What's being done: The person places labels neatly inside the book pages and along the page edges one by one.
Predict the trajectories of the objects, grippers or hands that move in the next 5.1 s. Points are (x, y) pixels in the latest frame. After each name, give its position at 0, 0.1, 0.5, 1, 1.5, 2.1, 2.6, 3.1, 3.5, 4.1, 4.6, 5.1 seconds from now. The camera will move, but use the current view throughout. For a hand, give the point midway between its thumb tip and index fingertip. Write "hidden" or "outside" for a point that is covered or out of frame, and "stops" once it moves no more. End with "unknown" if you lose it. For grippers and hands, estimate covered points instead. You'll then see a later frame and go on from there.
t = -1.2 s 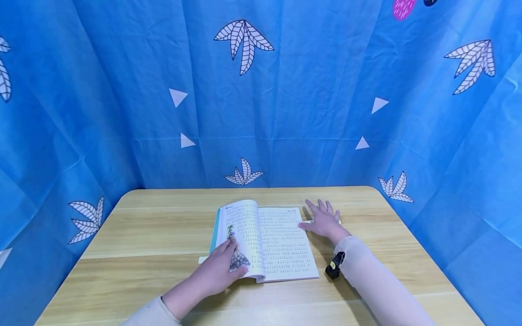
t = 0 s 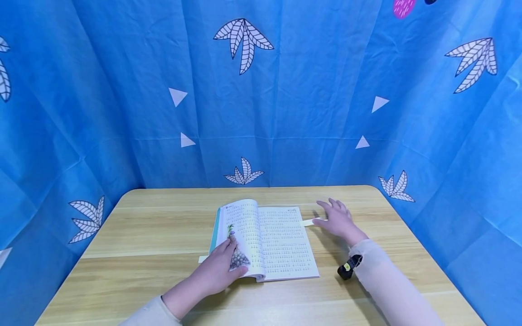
right hand: (313, 211) (314, 211) (320, 213) (325, 215) (324, 219) (322, 222) (322, 222) (322, 222) (326, 222) stops

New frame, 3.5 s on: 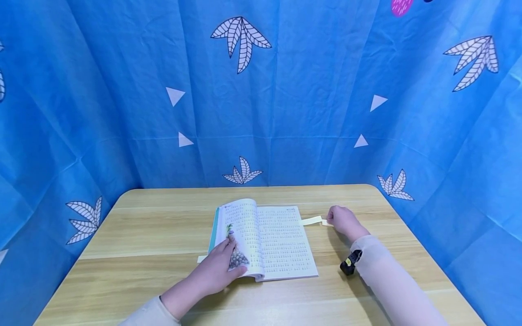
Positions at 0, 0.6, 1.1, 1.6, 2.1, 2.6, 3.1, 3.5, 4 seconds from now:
pale yellow sticky label: (327, 223) (331, 226) (330, 225) (331, 225) (332, 225) (332, 225) (327, 226) (322, 229) (318, 232)
right hand: (325, 222) (328, 224) (328, 223) (328, 222) (328, 220) (327, 219) (323, 223) (319, 226) (313, 231)

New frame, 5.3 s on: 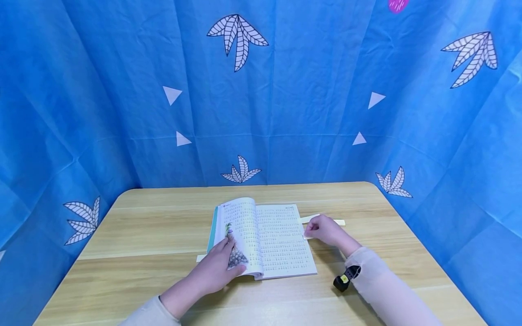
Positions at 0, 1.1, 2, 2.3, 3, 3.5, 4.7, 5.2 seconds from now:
right hand: (304, 235) (303, 237) (301, 231) (299, 220) stops

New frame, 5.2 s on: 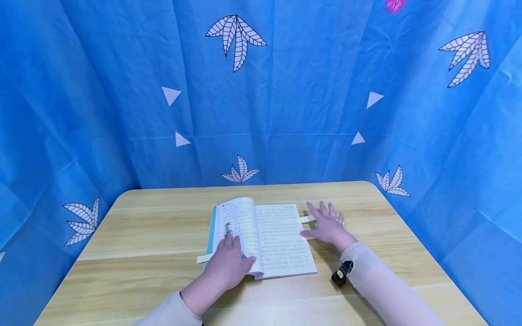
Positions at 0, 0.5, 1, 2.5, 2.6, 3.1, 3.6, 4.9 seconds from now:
left hand: (242, 248) (245, 248) (249, 250) (268, 263) (267, 264) (267, 264) (265, 263) (260, 260)
right hand: (301, 218) (312, 213) (316, 214) (319, 218) (319, 219) (324, 218) (327, 216) (307, 214)

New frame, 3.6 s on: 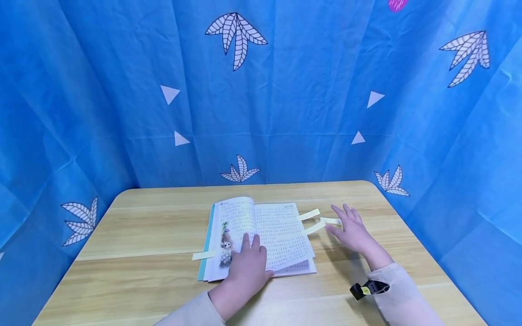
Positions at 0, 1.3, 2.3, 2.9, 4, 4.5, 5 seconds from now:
pale yellow sticky label: (315, 228) (315, 228) hidden hidden (258, 199) (229, 213) (208, 240)
left hand: (265, 263) (260, 260) (257, 257) (250, 257) (227, 268) (222, 274) (218, 277)
right hand: (327, 216) (307, 214) (287, 215) (279, 214) (263, 214) (254, 217) (248, 223)

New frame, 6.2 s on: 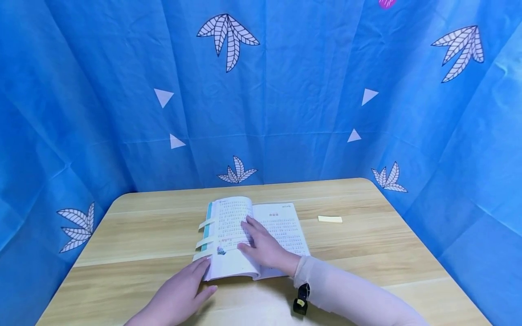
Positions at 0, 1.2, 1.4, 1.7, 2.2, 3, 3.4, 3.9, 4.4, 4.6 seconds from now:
left hand: (211, 275) (224, 253) (230, 252) stops

